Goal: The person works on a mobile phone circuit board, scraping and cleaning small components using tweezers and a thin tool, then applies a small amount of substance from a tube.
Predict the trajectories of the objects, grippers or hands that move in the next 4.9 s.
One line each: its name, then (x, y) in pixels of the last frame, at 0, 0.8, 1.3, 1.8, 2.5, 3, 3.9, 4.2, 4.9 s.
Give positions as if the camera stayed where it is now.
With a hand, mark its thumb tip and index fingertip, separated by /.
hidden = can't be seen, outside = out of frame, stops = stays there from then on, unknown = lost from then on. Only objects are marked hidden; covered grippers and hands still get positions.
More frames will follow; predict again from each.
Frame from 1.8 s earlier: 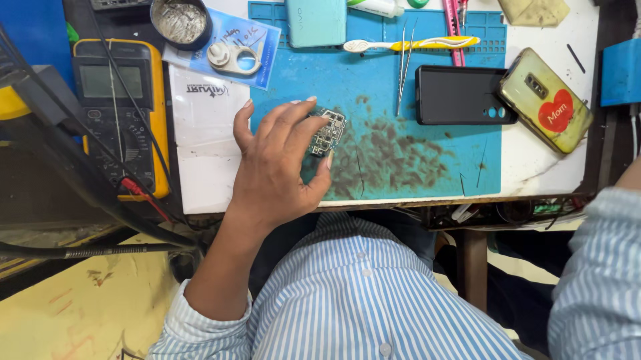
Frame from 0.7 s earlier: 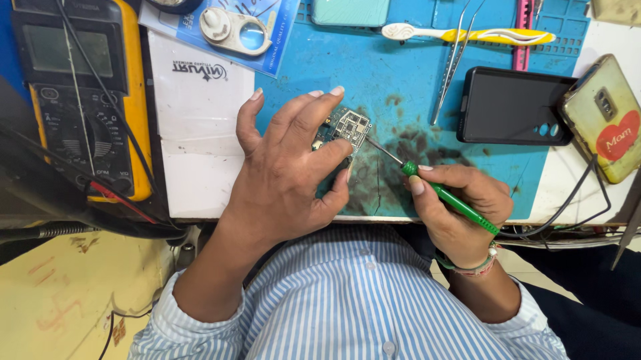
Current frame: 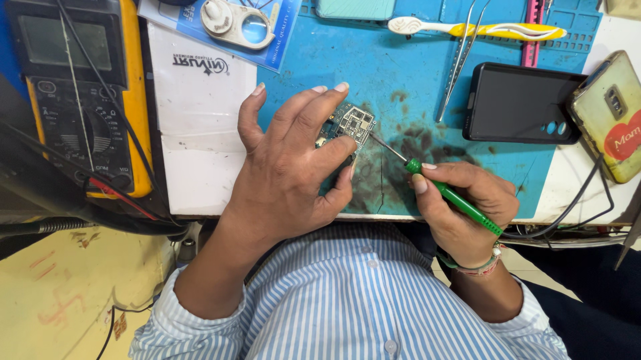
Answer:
small phone circuit board: (351, 126) (385, 139) (388, 178) (416, 225) (426, 220) (424, 225) (435, 272) (440, 280) (489, 329)
green soldering iron: (437, 185) (471, 200) (499, 262) (522, 302) (534, 306) (534, 313) (532, 342) (544, 355) outside
left hand: (351, 172)/(346, 151) (385, 181)/(381, 159) (384, 238)/(379, 211) (414, 280)/(410, 258) (422, 276)/(415, 255) (420, 287)/(414, 265) (434, 319)/(432, 301) (438, 330)/(433, 311) outside
right hand: (418, 178)/(427, 167) (451, 189)/(459, 178) (473, 247)/(485, 235) (497, 289)/(508, 279) (508, 289)/(522, 282) (507, 302)/(522, 294) (508, 326)/(521, 322) (516, 337)/(533, 333) outside

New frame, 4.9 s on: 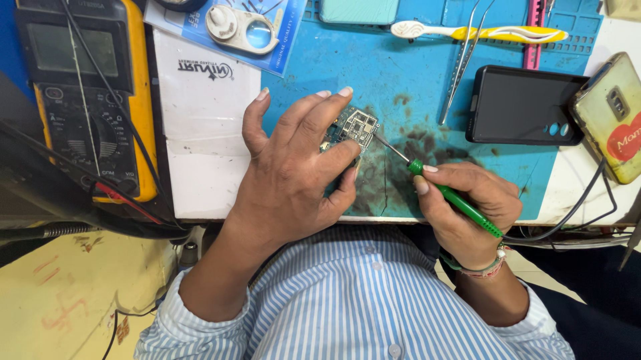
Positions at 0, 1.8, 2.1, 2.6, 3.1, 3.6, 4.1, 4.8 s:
small phone circuit board: (355, 129) hidden (379, 127) (378, 131) (377, 132) (382, 136) (384, 138) (394, 125)
green soldering iron: (439, 186) (469, 190) (474, 192) (477, 196) (481, 198) (482, 199) (485, 203) (495, 192)
right hand: (422, 179)/(430, 166) (449, 178)/(460, 167) (453, 181)/(465, 169) (456, 185)/(466, 177) (458, 189)/(471, 177) (459, 191)/(470, 177) (463, 194)/(475, 181) (471, 184)/(485, 169)

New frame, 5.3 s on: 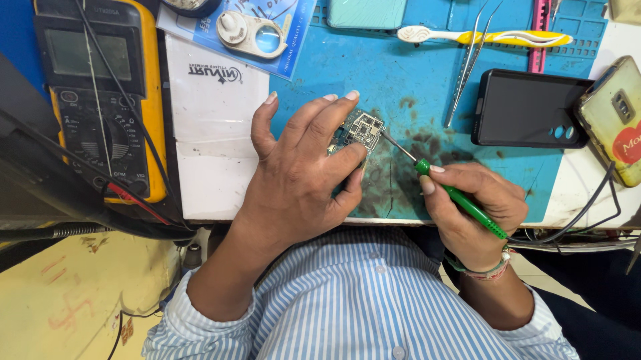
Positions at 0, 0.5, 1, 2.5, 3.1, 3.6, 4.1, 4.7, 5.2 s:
small phone circuit board: (361, 132) (361, 128) (369, 129) (368, 117) (368, 118) (367, 116) (364, 123) stops
green soldering iron: (445, 186) (444, 182) (458, 176) (446, 169) (446, 172) (444, 173) (441, 177) stops
left hand: (361, 172)/(356, 157) (362, 168)/(357, 152) (368, 166)/(363, 151) (368, 154)/(363, 141) (369, 154)/(364, 141) (368, 153)/(363, 140) (365, 159)/(360, 146) (366, 163)/(361, 151) (365, 158)/(360, 146)
right hand: (428, 179)/(435, 167) (427, 176)/(436, 163) (446, 169)/(452, 159) (425, 155)/(434, 149) (425, 158)/(434, 152) (425, 157)/(433, 151) (421, 161)/(430, 155) (422, 166)/(429, 162) (419, 165)/(428, 161)

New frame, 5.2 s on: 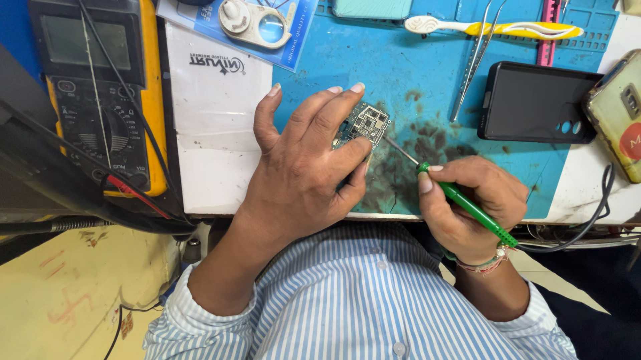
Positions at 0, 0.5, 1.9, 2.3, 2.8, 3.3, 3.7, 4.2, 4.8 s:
small phone circuit board: (366, 125) (369, 120) (372, 124) (379, 141) (367, 159) (379, 160) (377, 158) (363, 171) (370, 170)
green soldering iron: (451, 191) (449, 187) (472, 204) hidden hidden hidden hidden hidden hidden
metal tweezers: (475, 60) (475, 60) (475, 60) (475, 60) (475, 60) (475, 60) (496, 40) (502, 20) (476, 177)
left hand: (366, 164)/(360, 150) (369, 160)/(363, 145) (368, 164)/(366, 146) (377, 188)/(377, 167) (364, 206)/(363, 184) (374, 211)/(374, 189) (373, 218)/(372, 187) (363, 230)/(356, 174) (373, 227)/(366, 164)
right hand: (426, 172)/(437, 168) (427, 171)/(437, 166) (446, 186)/(456, 184) outside unknown

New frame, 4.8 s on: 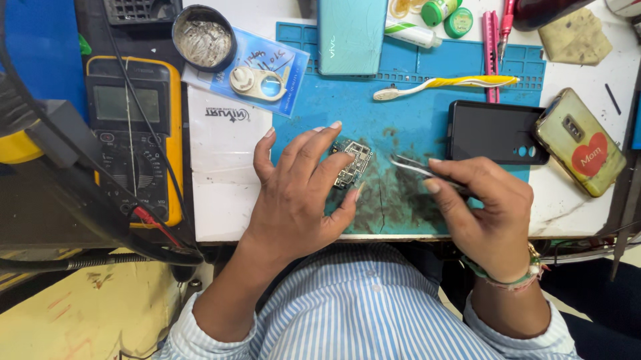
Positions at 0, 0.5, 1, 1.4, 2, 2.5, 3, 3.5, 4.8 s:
small phone circuit board: (352, 162) (352, 156) (355, 161) (353, 161) (350, 162) (351, 165) (354, 171) (358, 178) (354, 180)
metal tweezers: (433, 175) (384, 212) (387, 207) (386, 208) (385, 208) (387, 212) (394, 214) (403, 178) (385, 190)
phone in yellowish Mom heart case: (580, 143) (580, 143) (580, 143) (575, 144) (601, 84) (533, 50) (454, 21) (476, 50) (476, 50)
left hand: (356, 195)/(348, 158) (355, 202)/(358, 191) (355, 202)/(358, 190) (351, 204)/(359, 192) (347, 209)/(360, 194) (347, 215)/(360, 198) (349, 212)/(360, 197) (363, 209)/(354, 168) (358, 208)/(354, 180)
right hand: (431, 180)/(435, 163) (386, 222)/(387, 200) (513, 172)/(548, 151) (555, 178)/(601, 136) outside/(577, 84) (588, 50)/(504, 32) (426, 48)/(457, 13) (401, 192)/(401, 180) (392, 202)/(391, 189)

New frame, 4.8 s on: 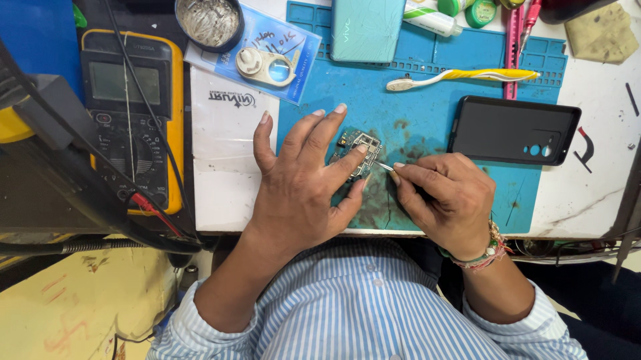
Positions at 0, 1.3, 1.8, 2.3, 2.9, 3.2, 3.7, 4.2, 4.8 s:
metal tweezers: (390, 169) (388, 172) (390, 172) (383, 191) (399, 170) (398, 169) stops
left hand: (362, 184)/(359, 153) (364, 186)/(361, 156) (364, 185)/(361, 156) (364, 189)/(369, 174) (368, 188)/(359, 171) stops
right hand: (399, 179)/(399, 165) (397, 182)/(398, 169) (397, 181)/(398, 168) (389, 198)/(391, 185) (406, 183)/(406, 170) (404, 181)/(404, 171) (402, 177)/(401, 165) stops

